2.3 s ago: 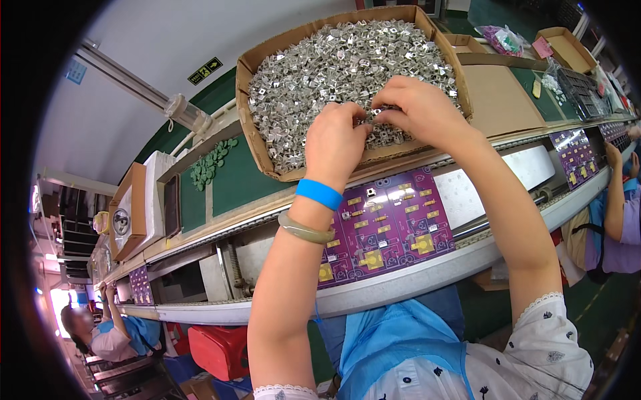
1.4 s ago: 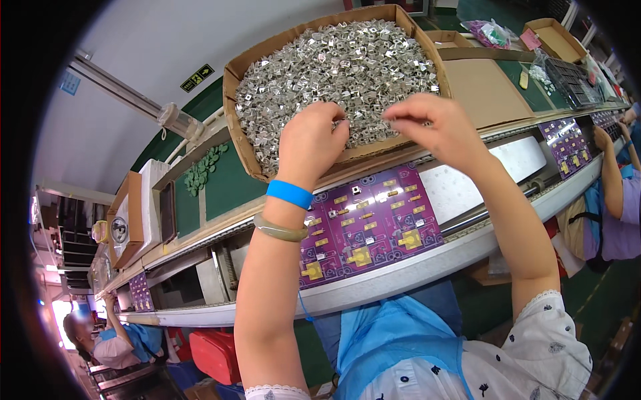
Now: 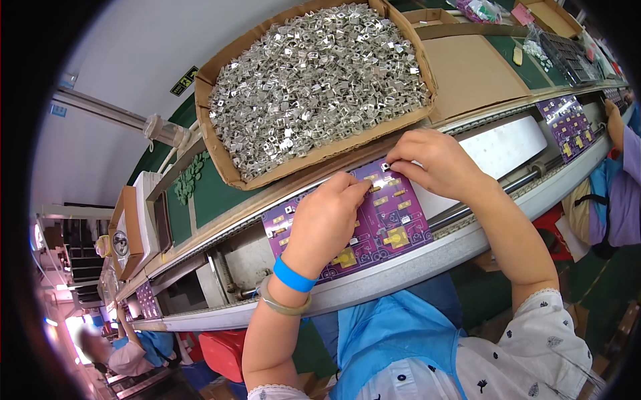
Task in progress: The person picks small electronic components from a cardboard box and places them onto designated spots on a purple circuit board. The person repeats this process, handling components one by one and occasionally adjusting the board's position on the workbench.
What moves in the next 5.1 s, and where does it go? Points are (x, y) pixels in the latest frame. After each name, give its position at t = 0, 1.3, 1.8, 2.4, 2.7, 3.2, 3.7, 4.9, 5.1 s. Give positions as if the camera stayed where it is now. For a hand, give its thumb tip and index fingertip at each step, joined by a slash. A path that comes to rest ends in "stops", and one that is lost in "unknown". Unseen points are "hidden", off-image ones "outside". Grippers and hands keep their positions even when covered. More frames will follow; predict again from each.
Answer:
green disc capacitor: hidden hidden (212, 153) (274, 157) (325, 164) (439, 186) (422, 215) (413, 215) (413, 217)
left hand: (358, 202)/(367, 183) (208, 173)/(204, 167) (215, 162)/(215, 163) (220, 166)/(218, 157) (219, 154)/(214, 150) (196, 171)/(195, 163) (396, 286)/(396, 281) (430, 265)/(416, 237) (431, 265)/(416, 237)
right hand: (397, 168)/(394, 161) (214, 159)/(214, 157) (221, 156)/(225, 152) (196, 208)/(200, 195) (269, 226)/(281, 216) (444, 191)/(435, 182) (431, 219)/(424, 207) (425, 218)/(419, 210) (425, 220)/(417, 212)

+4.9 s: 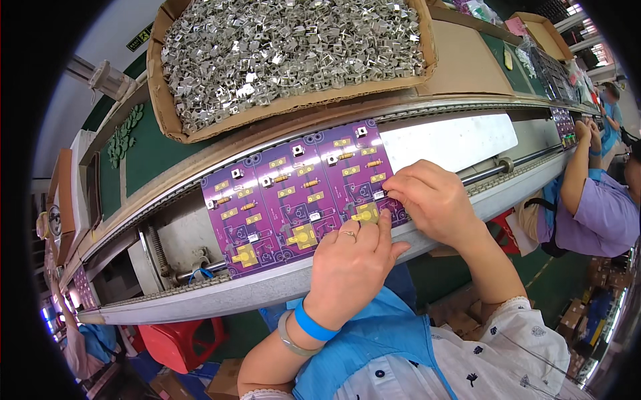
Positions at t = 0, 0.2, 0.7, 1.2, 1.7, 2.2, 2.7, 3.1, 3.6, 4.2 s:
green disc capacitor: hidden hidden hidden (384, 252) (363, 189) (365, 195) (362, 197) (374, 180) stops
green disc capacitor: hidden hidden hidden hidden hidden hidden hidden (285, 286) (298, 273) (300, 215)
left hand: (399, 248)/(386, 216) (400, 249)/(386, 216) (378, 268)/(366, 221) (329, 299)/(343, 242) (352, 265)/(328, 230) (355, 266)/(333, 230) (355, 267)/(331, 231) (269, 315)/(274, 236) (254, 334)/(264, 255) (306, 282)/(282, 258)
right hand: (398, 196)/(393, 186) (397, 199)/(390, 188) (392, 224)/(391, 197) (366, 279)/(355, 265) (342, 208)/(339, 197) (342, 210)/(338, 201) (343, 218)/(333, 209) (329, 268)/(317, 247) (295, 283)/(274, 280) (289, 229)/(280, 221)

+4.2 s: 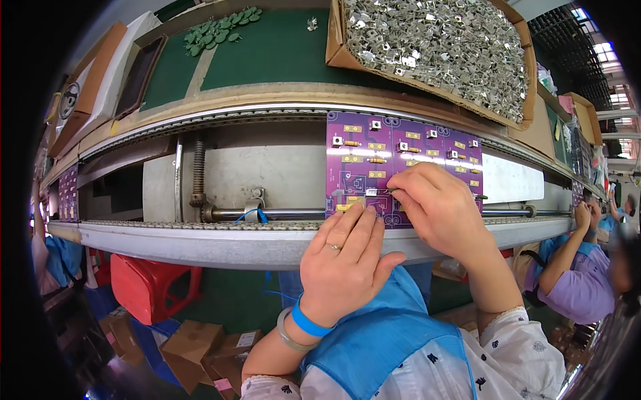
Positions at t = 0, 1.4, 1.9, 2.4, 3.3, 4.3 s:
purple circuit board: (409, 168) (409, 168) (470, 171) (546, 195) hidden (559, 196)
purple circuit board: (68, 193) (68, 193) (68, 193) (66, 196) (61, 202) (88, 191)
green disc capacitor: (392, 190) hidden (430, 183) hidden hidden hidden
left hand: (402, 252)/(380, 222) (347, 304)/(339, 255) (332, 306)/(332, 264) (395, 289)/(386, 256) (110, 194)/(97, 204) (144, 195)/(127, 216)
right hand: (400, 197)/(397, 186) (354, 234)/(357, 213) (347, 236)/(371, 218) (493, 198)/(494, 204) (395, 216)/(392, 204) (383, 233)/(388, 214)

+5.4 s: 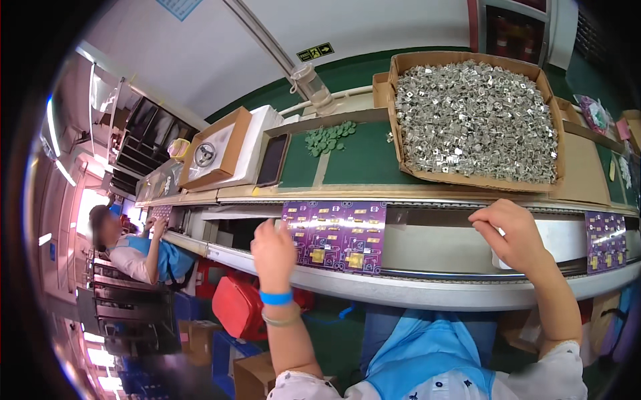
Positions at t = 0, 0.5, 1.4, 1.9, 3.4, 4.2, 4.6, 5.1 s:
purple circuit board: (334, 236) (379, 232) (459, 245) stops
small metal terminal: hidden hidden (468, 112) (482, 112) (504, 212) (510, 211) stops
small metal terminal: hidden hidden (461, 113) (449, 104) (489, 223) stops
small metal terminal: hidden hidden hidden hidden hidden hidden (496, 122) (485, 196)
left hand: (285, 228)/(278, 221) (313, 231)/(312, 236) (461, 119)/(457, 111) (447, 109)/(441, 106) (484, 227)/(492, 212) (486, 133)/(483, 121) (477, 137)/(476, 126) (472, 127)/(470, 121)
right hand: (480, 226)/(478, 219) (486, 216)/(484, 210) (474, 117)/(474, 113) (482, 118)/(481, 114) (509, 216)/(508, 211) (515, 154)/(517, 149) (498, 124)/(500, 118) (492, 202)/(488, 191)

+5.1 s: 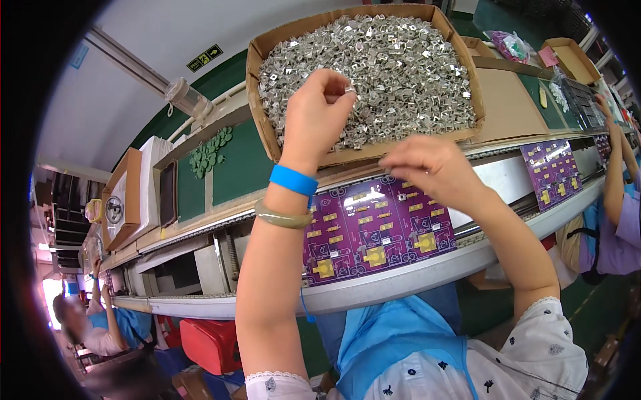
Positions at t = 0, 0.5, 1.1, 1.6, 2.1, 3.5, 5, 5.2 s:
small metal terminal: (386, 168) (372, 190) hidden hidden (371, 189) stops
small metal terminal: hidden hidden (341, 173) (350, 213) stops
small metal terminal: (350, 90) (333, 101) (321, 183) (291, 220) (302, 220) (305, 223) hidden hidden
left hand: (351, 93)/(347, 86) (326, 104)/(334, 99) (311, 179)/(328, 179) (294, 225)/(296, 210) (301, 228)/(302, 214) (304, 228)/(304, 215) (223, 158)/(218, 154) (228, 148)/(222, 147)
right hand: (395, 173)/(387, 162) (379, 195)/(376, 186) (349, 185)/(341, 169) (360, 216)/(356, 206) (357, 148)/(360, 140) (332, 202)/(318, 189) (246, 166)/(243, 159) (276, 213)/(268, 208)

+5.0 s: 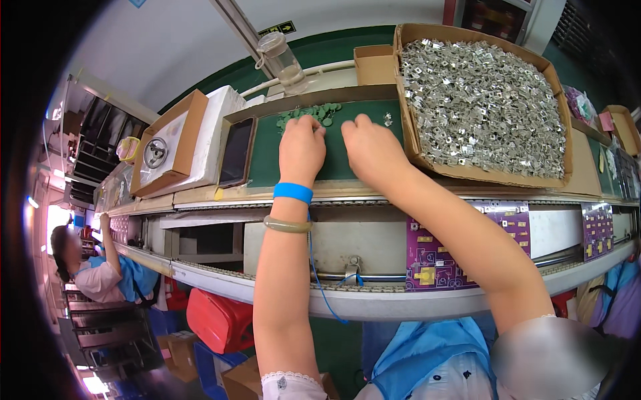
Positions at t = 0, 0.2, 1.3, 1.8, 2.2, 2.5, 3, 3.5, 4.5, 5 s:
green disc capacitor: hidden (391, 202) (526, 250) (521, 251) (520, 252) (529, 252) (529, 252) hidden hidden hidden
green disc capacitor: hidden hidden hidden hidden hidden (516, 294) (505, 277) (489, 257) stops
left hand: (321, 130)/(315, 124) (327, 122)/(319, 118) (504, 294)/(509, 278) (502, 295)/(511, 275) (502, 293)/(511, 275) (506, 296)/(511, 286) (486, 294)/(488, 279) (486, 303)/(486, 275) (485, 301)/(486, 275) (482, 299)/(478, 266)
right hand: (353, 147)/(352, 139) (403, 208)/(397, 200) (528, 257)/(527, 249) (522, 255)/(522, 248) (519, 255)/(520, 248) (515, 292)/(523, 271) (504, 283)/(507, 270) (498, 265)/(496, 254) (495, 267)/(492, 255) (489, 290)/(494, 268)

